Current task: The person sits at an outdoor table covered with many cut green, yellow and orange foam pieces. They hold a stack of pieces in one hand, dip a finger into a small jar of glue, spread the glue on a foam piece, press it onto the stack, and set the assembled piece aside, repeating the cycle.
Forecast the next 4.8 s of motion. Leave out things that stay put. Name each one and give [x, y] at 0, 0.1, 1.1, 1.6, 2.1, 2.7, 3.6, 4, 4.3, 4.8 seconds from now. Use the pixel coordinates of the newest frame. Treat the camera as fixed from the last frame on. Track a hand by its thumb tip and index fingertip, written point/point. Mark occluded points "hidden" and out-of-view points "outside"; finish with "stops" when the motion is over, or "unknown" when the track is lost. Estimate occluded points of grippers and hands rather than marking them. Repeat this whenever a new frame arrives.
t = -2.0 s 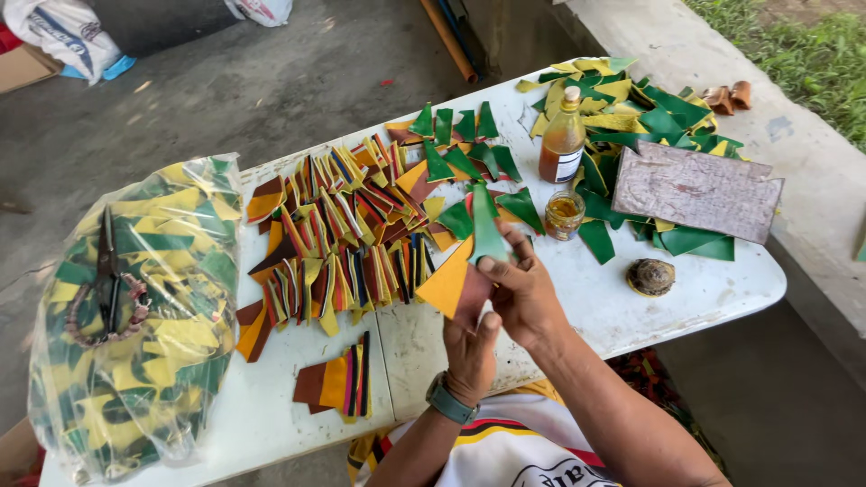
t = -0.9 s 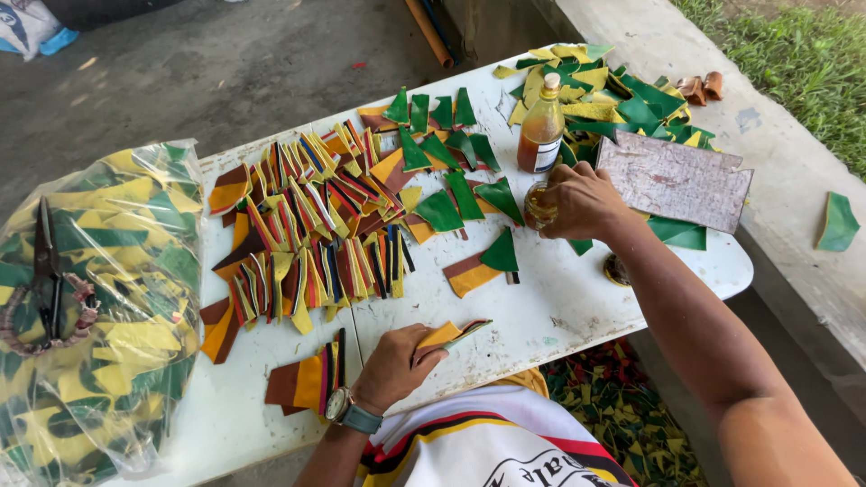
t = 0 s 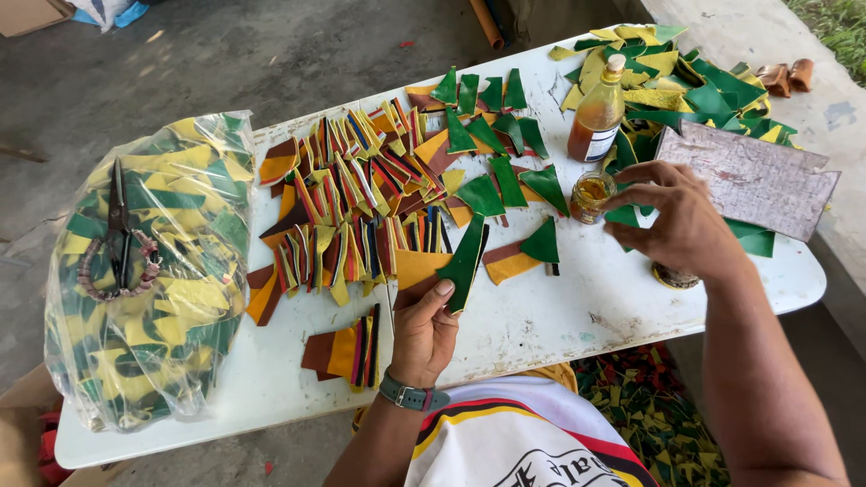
green, orange and brown foam stack: [447, 271] [456, 274] [410, 259] [392, 260] [416, 270] [428, 269] [456, 271] [444, 280] [456, 283] [467, 278]
left hand: [444, 286]/[437, 267] [452, 288]/[451, 273] [410, 274]/[417, 254] [395, 275]/[403, 257] [412, 285]/[418, 271] [418, 280]/[416, 270] [442, 284]/[446, 276] [441, 294]/[436, 291] [449, 296]/[446, 286] [453, 290]/[454, 282]
right hand: [605, 234]/[598, 206] [575, 262]/[571, 196] [452, 275]/[471, 223] [426, 283]/[452, 219] [451, 262]/[454, 189] [486, 293]/[477, 241] [501, 289]/[497, 234] [582, 242]/[585, 198] [574, 247]/[572, 211] [593, 276]/[584, 242]

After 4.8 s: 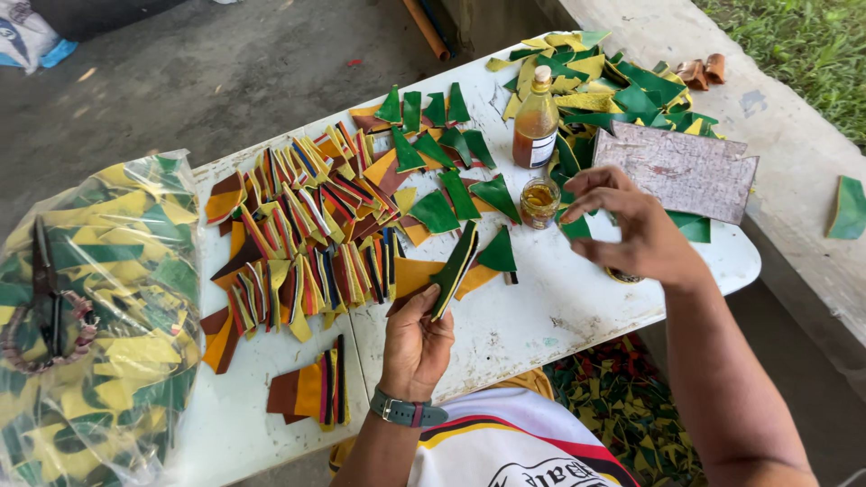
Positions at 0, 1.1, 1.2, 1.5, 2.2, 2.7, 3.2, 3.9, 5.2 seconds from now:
green, orange and brown foam stack: [440, 276] [397, 267] [402, 270] [416, 270] [421, 268] [417, 275] [413, 280] [402, 283] [420, 281]
left hand: [426, 291]/[427, 282] [393, 282]/[392, 273] [395, 282]/[393, 273] [408, 282]/[407, 272] [416, 285]/[419, 274] [407, 291]/[410, 281] [402, 294]/[408, 287] [392, 295]/[399, 287] [415, 295]/[415, 284]
right hand: [570, 256]/[556, 221] [443, 350]/[410, 309] [444, 349]/[411, 314] [459, 316]/[431, 283] [467, 321]/[440, 286] [549, 213]/[546, 192] [515, 229]/[512, 191] [452, 301]/[428, 253] [463, 319]/[435, 281]

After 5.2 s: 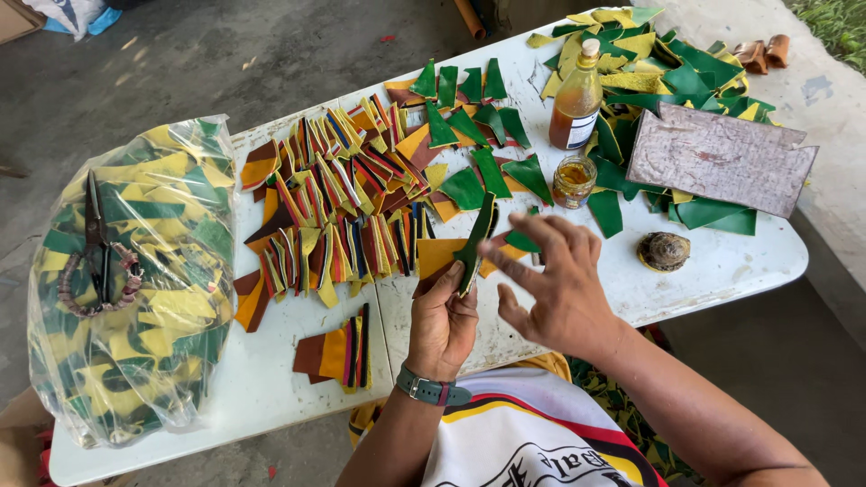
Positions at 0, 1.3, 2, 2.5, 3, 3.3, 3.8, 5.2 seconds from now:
green, orange and brown foam stack: [457, 253] [447, 263] [440, 267] [441, 263] [446, 264] [444, 264] [449, 268] [462, 244]
left hand: [452, 266]/[452, 256] [431, 274]/[436, 269] [428, 274]/[434, 272] [431, 269]/[432, 264] [435, 271]/[434, 264] [432, 273]/[433, 269] [436, 276]/[439, 272] [449, 252]/[447, 244]
right hand: [502, 290]/[478, 249] [552, 202]/[569, 176] [488, 316]/[475, 249] [490, 297]/[473, 244] [485, 302]/[469, 248] [542, 235]/[544, 185] [563, 217]/[573, 178] [509, 281]/[494, 225]

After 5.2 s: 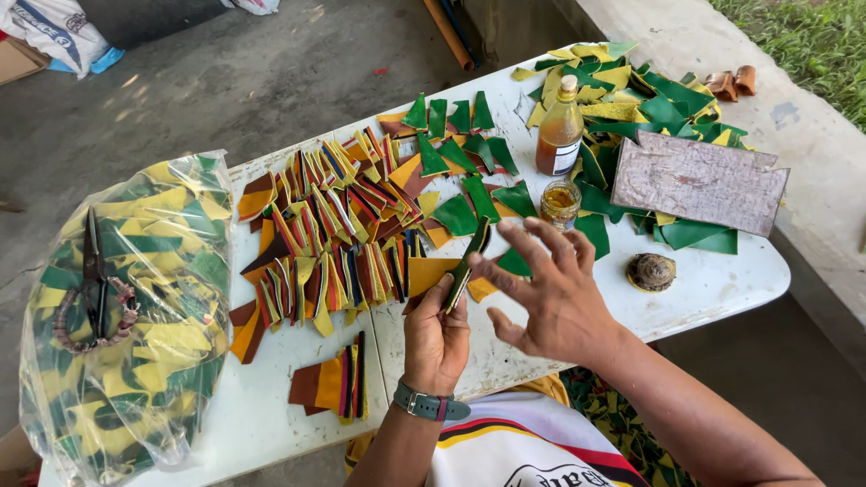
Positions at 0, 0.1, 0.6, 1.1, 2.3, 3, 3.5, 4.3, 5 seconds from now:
green, orange and brown foam stack: [452, 271] [451, 271] [449, 275] [449, 277] [453, 283] [478, 329] [505, 337] [474, 289] [495, 281]
left hand: [441, 279]/[438, 272] [439, 279]/[438, 273] [436, 285]/[436, 276] [435, 286]/[433, 282] [443, 289]/[441, 283] [477, 330]/[469, 313] [498, 360]/[478, 309] [483, 288]/[466, 270] [338, 324]/[330, 318]
right hand: [495, 306]/[478, 254] [496, 297]/[483, 243] [493, 306]/[481, 257] [508, 279]/[498, 224] [496, 326]/[487, 281] [502, 322]/[512, 241] [514, 348]/[514, 245] [556, 320]/[580, 248] [571, 311]/[586, 260]

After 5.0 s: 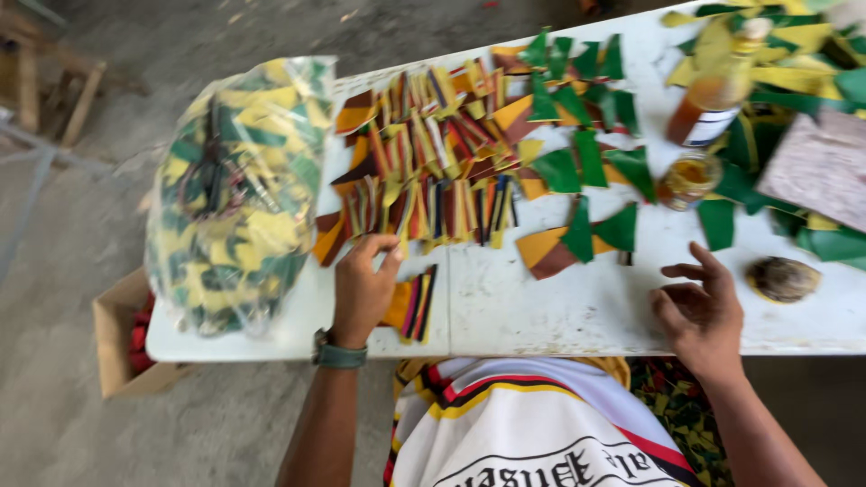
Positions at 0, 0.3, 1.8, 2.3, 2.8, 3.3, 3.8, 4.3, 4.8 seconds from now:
green, orange and brown foam stack: [403, 304] [408, 309] [549, 202] [562, 298] [539, 303] [549, 242] [589, 255] [569, 258] [567, 256]
left hand: [410, 251]/[402, 243] [427, 323]/[409, 307] [519, 292]/[500, 246] [538, 303]/[541, 288] [532, 320]/[535, 304] [552, 264]/[540, 228] [565, 257]/[568, 229] [541, 257]/[543, 250] [538, 255]/[553, 249]
right hand: [656, 297]/[691, 246] [608, 305]/[632, 247] [564, 234]/[589, 170] [702, 216]/[742, 163] [686, 223]/[693, 197] [741, 219]/[770, 160] [597, 250]/[627, 167] [624, 290]/[621, 232] [602, 314]/[603, 255]

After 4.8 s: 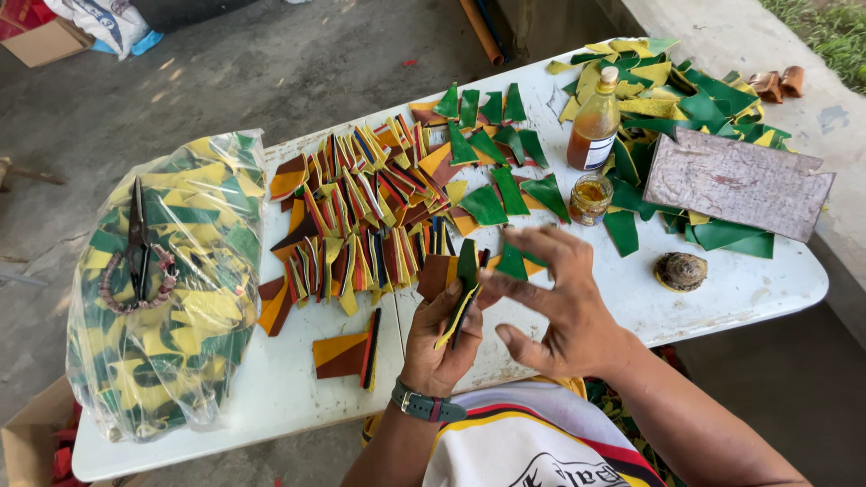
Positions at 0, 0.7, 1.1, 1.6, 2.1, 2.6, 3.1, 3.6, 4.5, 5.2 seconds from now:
left hand: [449, 287]/[462, 279] [446, 299]/[451, 287] [452, 280]/[458, 275] [452, 281]/[463, 277] [457, 282]/[463, 273] [457, 280]/[465, 268] [455, 281]/[467, 269] [453, 275]/[460, 269] [449, 278]/[450, 263] [445, 280]/[447, 264]
right hand: [501, 332]/[490, 279] [579, 240]/[585, 202] [617, 247]/[612, 214] [511, 312]/[501, 234] [507, 306]/[493, 253] [504, 318]/[488, 255] [510, 345]/[490, 283] [593, 213]/[595, 179] [509, 336]/[482, 264] [490, 303]/[473, 241]

